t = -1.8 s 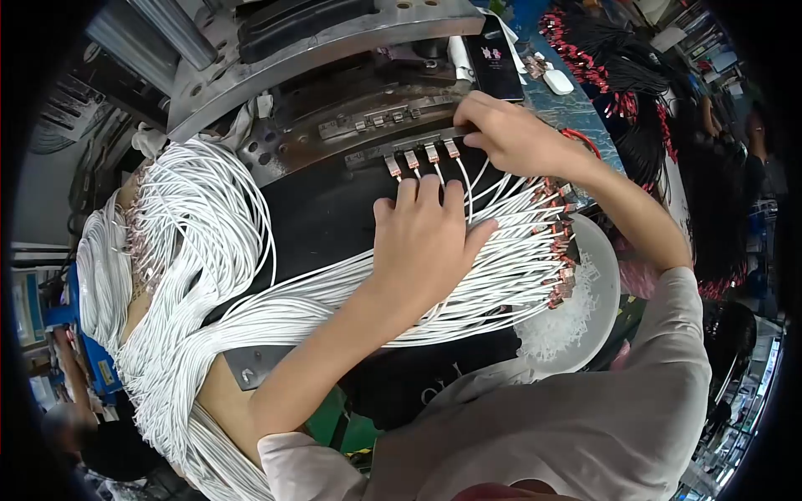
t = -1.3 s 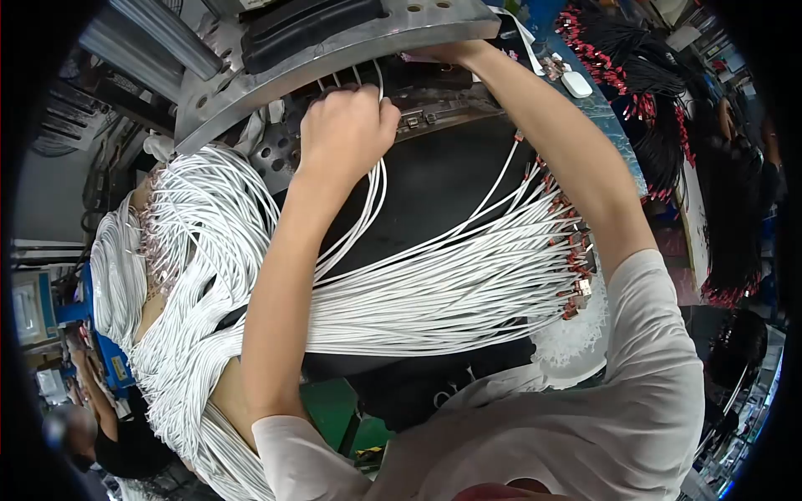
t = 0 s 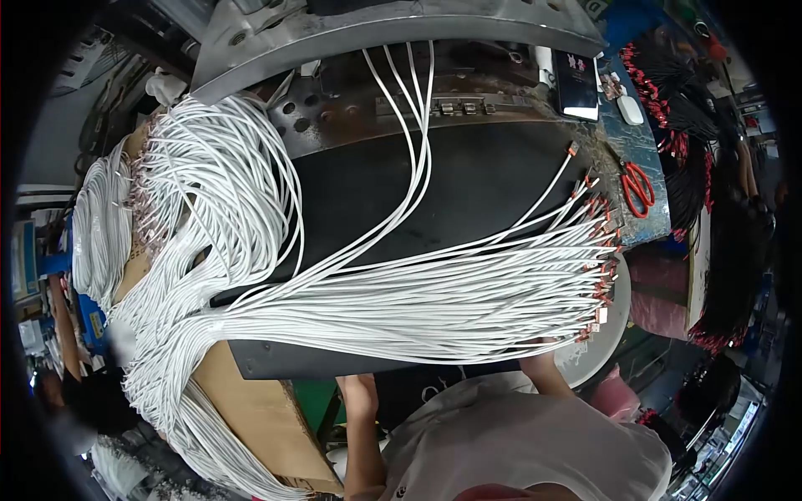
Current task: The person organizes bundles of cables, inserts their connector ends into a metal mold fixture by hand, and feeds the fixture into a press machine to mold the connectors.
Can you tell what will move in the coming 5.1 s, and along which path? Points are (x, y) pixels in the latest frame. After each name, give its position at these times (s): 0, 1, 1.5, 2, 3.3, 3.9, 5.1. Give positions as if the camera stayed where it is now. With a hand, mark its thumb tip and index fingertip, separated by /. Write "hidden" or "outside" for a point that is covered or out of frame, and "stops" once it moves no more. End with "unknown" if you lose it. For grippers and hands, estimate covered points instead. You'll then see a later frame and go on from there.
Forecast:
thick looped bundle of white cables: (194, 213) (171, 259) hidden hidden (58, 257) (58, 257) hidden
thick looped bundle of white cables: (263, 225) (263, 225) (263, 225) (263, 225) (223, 265) hidden (65, 247)
left hand: (349, 355)/(346, 336) (208, 251)/(186, 242) unknown
right hand: (540, 323)/(524, 310) (229, 411)/(160, 326) (229, 214)/(217, 137) (232, 210)/(218, 140) (221, 199)/(220, 133) (242, 214)/(224, 152) (241, 217)/(230, 170)

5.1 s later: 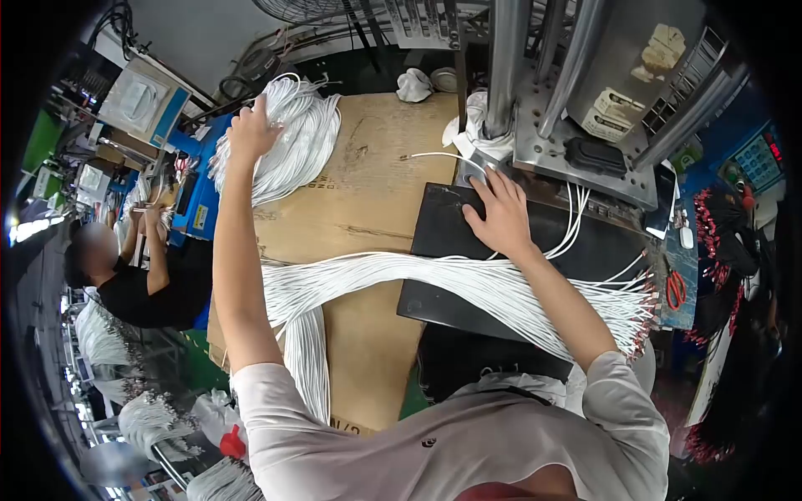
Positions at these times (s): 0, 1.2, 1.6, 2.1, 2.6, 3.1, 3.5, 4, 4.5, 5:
metal mold fixture bar: hidden (616, 220) (616, 220) (616, 220) (616, 220) (591, 211) (604, 218) (595, 229) (595, 233) (598, 243)
thick looped bundle of white cables: (286, 135) (305, 137) stops
long bundle of white USB cables: (439, 273) (558, 295) (570, 293) stops
bunch of four white USB cables: (571, 232) (590, 238) (541, 194) stops
bunch of four white USB cables: hidden hidden hidden (607, 238) (649, 289) (594, 299) stops
left hand: (281, 128)/(263, 99) (558, 255)/(572, 249) (550, 279)/(552, 262) (542, 224)/(537, 222) (653, 293)/(642, 303) (602, 256)/(605, 260) (603, 269)/(598, 261) (604, 262)/(600, 255) (604, 263)/(597, 266) (606, 262)/(600, 262)
right hand: (470, 210)/(475, 180) (567, 328)/(569, 280) (624, 332)/(631, 280) (618, 267)/(620, 273) (690, 275)/(670, 250) (602, 230)/(610, 222) (615, 233)/(603, 239) (609, 241)/(599, 245) (613, 247)/(604, 244) (604, 264)/(604, 246)

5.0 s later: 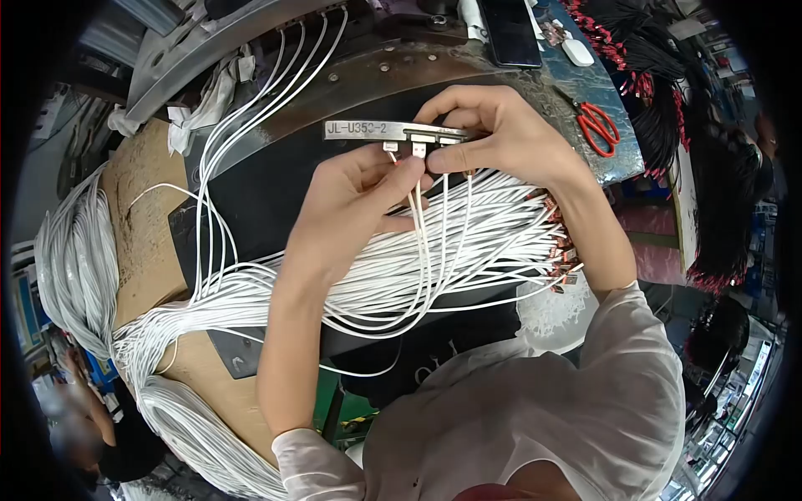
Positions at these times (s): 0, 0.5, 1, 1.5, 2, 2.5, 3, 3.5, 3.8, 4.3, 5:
metal mold fixture bar: hidden hidden hidden (368, 71) (402, 70) stops
metal mold fixture bar: (403, 132) (402, 131) (414, 118) (414, 118) (414, 118) (365, 39) hidden hidden hidden hidden hidden
bunch of four white USB cables: (213, 150) (213, 150) (227, 131) (242, 211) (171, 222) stops
bunch of four white USB cables: (432, 257) (439, 248) (450, 237) (450, 237) (450, 237) (395, 141) (348, 144) (358, 155) (358, 155) (358, 155) (216, 194)
left hand: (427, 159)/(425, 162) (410, 158)/(410, 164) (338, 51)/(325, 36) (232, 223)/(216, 233) (389, 258)/(372, 215) (468, 158)/(427, 156) (366, 54)/(338, 61) (296, 478)/(353, 441) (312, 348)/(324, 337) (321, 342)/(315, 333) (253, 166)/(247, 154)
right hand: (432, 163)/(419, 130) (433, 150)/(420, 128) outside (447, 65)/(445, 48) (499, 112)/(486, 79) (404, 28)/(388, 16) outside (538, 405)/(495, 410) (508, 289)/(497, 285) (513, 277)/(485, 267) (511, 355)/(479, 331)

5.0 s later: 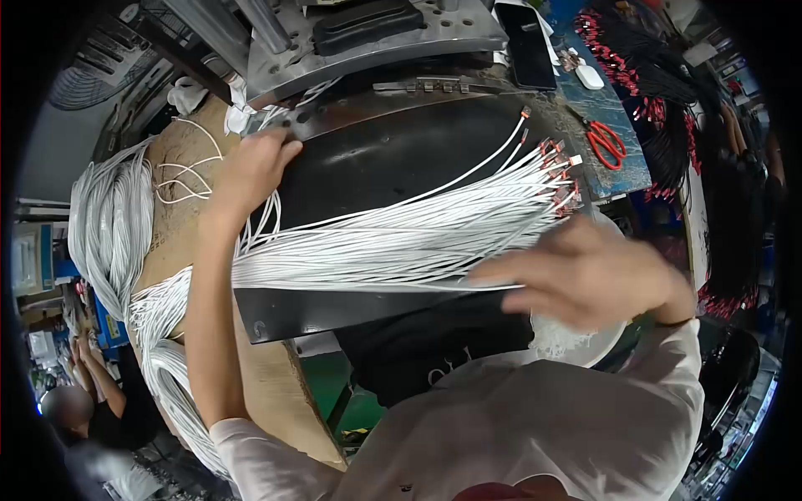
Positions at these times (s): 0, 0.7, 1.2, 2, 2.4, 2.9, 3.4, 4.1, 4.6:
metal mold fixture bar: (432, 86) (432, 86) (432, 86) (425, 89) (422, 96) (435, 96) (437, 102) (440, 132) (443, 127)
bunch of four white USB cables: (269, 169) (274, 138) stops
bunch of four white USB cables: hidden (367, 185) (459, 152) (432, 236) (436, 236) (436, 239) (443, 235) (451, 239) (463, 220)
left hand: (309, 147)/(303, 138) (334, 194)/(329, 186) (440, 174)/(449, 173) (446, 150)/(457, 150) (455, 157)/(449, 155) (446, 150)/(446, 158) (437, 142)/(441, 154) (441, 159)/(446, 166) (425, 148)/(414, 151)
right hand: (518, 305)/(490, 277) (421, 204)/(409, 195) (570, 114)/(559, 115) (446, 104)/(451, 82) (447, 101)/(444, 125) (461, 100)/(454, 117) (458, 133)/(451, 120) (461, 153)/(451, 134) (455, 125)/(440, 106)

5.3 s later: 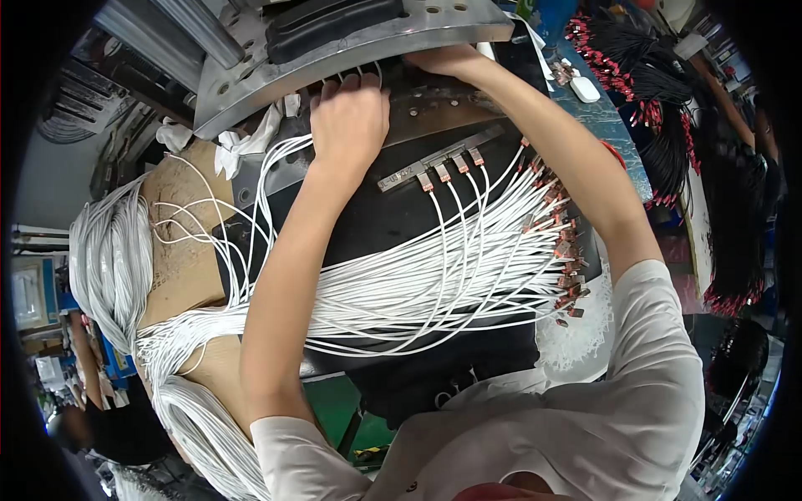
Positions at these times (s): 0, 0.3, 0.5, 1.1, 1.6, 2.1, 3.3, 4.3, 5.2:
metal mold fixture bar: (441, 157) (441, 157) (441, 157) (419, 164) hidden hidden hidden hidden hidden
metal mold fixture bar: hidden (383, 123) (402, 121) (418, 117) stops
bunch of four white USB cables: (276, 157) (314, 195) (204, 207) (226, 219) stops
bunch of four white USB cables: (464, 257) (464, 257) (464, 257) (453, 230) (381, 180) (380, 179) (265, 188) stops
left hand: (379, 91)/(368, 85) (313, 201)/(313, 203) (170, 201)/(153, 195) (499, 236)/(468, 209) (399, 103)/(378, 114) (404, 117)/(374, 96) (383, 382)/(404, 381) (355, 302)/(353, 288) (416, 240)/(425, 239)
right hand: (385, 39)/(383, 24) (436, 93)/(434, 76) (418, 114)/(416, 104) (474, 155)/(458, 146) (404, 26)/(397, 7) (367, 60)/(362, 44) (483, 345)/(472, 335) (518, 239)/(495, 190) (580, 156)/(568, 160)

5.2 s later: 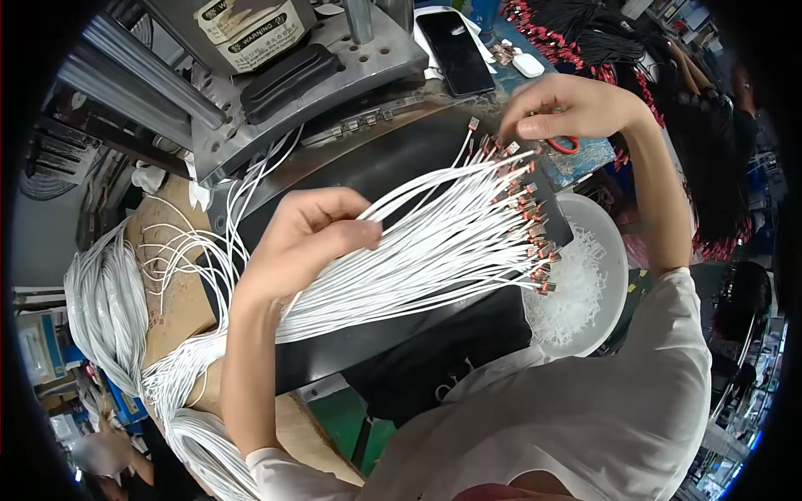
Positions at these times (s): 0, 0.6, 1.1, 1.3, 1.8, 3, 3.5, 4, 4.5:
metal mold fixture bar: (357, 125) (352, 125) (361, 141) (359, 137) (354, 151) (371, 158) (375, 171) (383, 146) (383, 146)
bunch of four white USB cables: (238, 213) (238, 213) (238, 213) (238, 213) (238, 213) (238, 213) (238, 213) (241, 195) (287, 235)
bunch of four white USB cables: (388, 204) (389, 285) (392, 275) (392, 268) (392, 264) (402, 263) (408, 262) (418, 230) (418, 230)
left hand: (368, 232)/(378, 230) (417, 196)/(424, 193) (400, 208)/(402, 198) (399, 198)/(398, 194) (391, 188)/(389, 191) (381, 197)/(384, 192) (384, 194)/(385, 198) (323, 127)/(314, 101) (273, 232)/(270, 240)
right hand: (516, 125)/(509, 133) (381, 128)/(381, 107) (384, 148)/(392, 154) (386, 143)/(381, 158) (383, 155)/(378, 161) (397, 178)/(385, 158) (402, 186)/(387, 168) (345, 57)/(338, 46) (394, 82)/(394, 70)

